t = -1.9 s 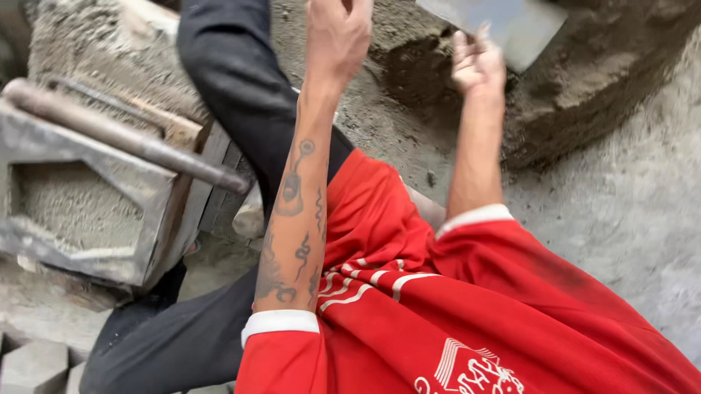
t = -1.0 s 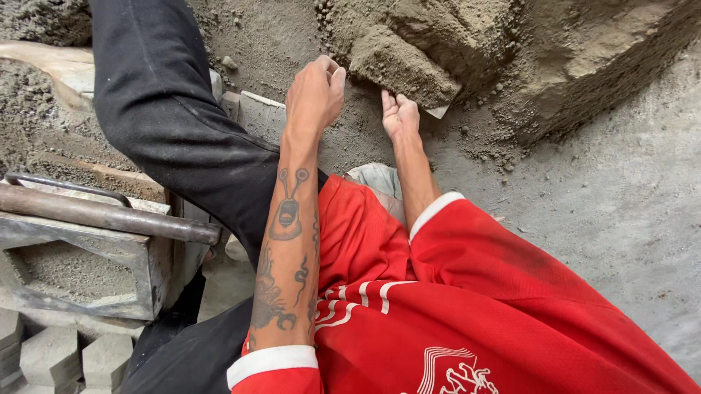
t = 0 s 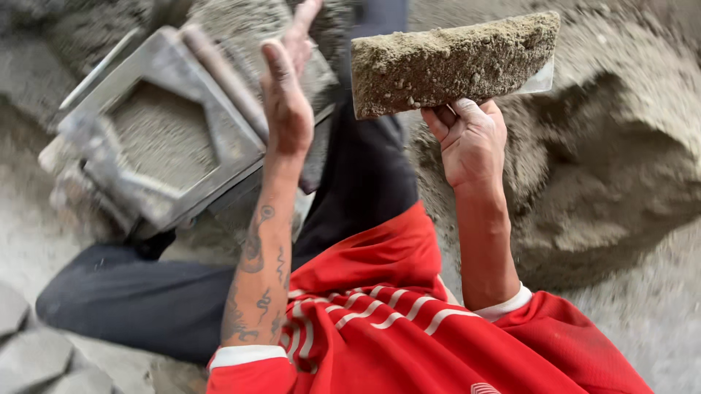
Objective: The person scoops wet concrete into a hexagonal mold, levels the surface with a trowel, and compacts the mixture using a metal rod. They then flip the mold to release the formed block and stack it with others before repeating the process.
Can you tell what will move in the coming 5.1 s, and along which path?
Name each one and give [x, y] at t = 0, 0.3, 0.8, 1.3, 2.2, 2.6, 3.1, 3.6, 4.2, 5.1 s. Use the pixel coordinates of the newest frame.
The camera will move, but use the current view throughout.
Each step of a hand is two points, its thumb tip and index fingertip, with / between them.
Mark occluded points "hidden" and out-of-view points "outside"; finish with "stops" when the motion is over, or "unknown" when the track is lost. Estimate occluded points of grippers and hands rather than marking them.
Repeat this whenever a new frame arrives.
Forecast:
flat rectangular metal trowel: [455, 74] [271, 96] [142, 94] [153, 114] [206, 121] [207, 118] [210, 118] [217, 121] [217, 122] [213, 127]
left hand: [267, 56]/[312, 8] [70, 177]/[71, 136] [101, 176]/[77, 145] [155, 148]/[137, 127] [159, 144]/[143, 140] [128, 129]/[135, 138] [132, 128]/[137, 117] [159, 131]/[160, 144] [163, 142]/[162, 149] [149, 144]/[164, 150]
right hand: [460, 100]/[463, 96] [278, 124]/[280, 120] [176, 138]/[157, 125] [179, 128]/[184, 122] [210, 138]/[229, 133] [213, 129]/[242, 136] [212, 128]/[230, 123] [215, 127]/[232, 122] [220, 130]/[233, 127] [214, 133]/[232, 130]

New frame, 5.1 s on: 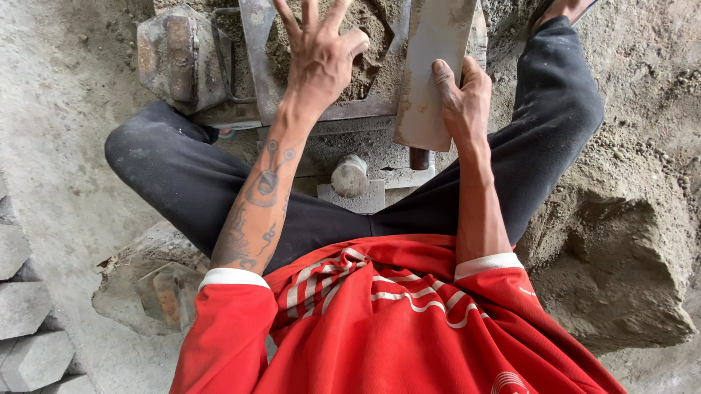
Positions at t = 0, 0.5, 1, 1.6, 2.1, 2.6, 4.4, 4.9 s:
flat rectangular metal trowel: [434, 59] [282, 66] [375, 47] [431, 55] [425, 59] [425, 61] [272, 64] [424, 42]
right hand: [438, 65]/[439, 72] [299, 77]/[317, 84] [383, 21]/[397, 42] [443, 52]/[458, 80] [438, 58]/[457, 86] [437, 59]/[456, 88] [296, 69]/[295, 83] [446, 36]/[454, 64]

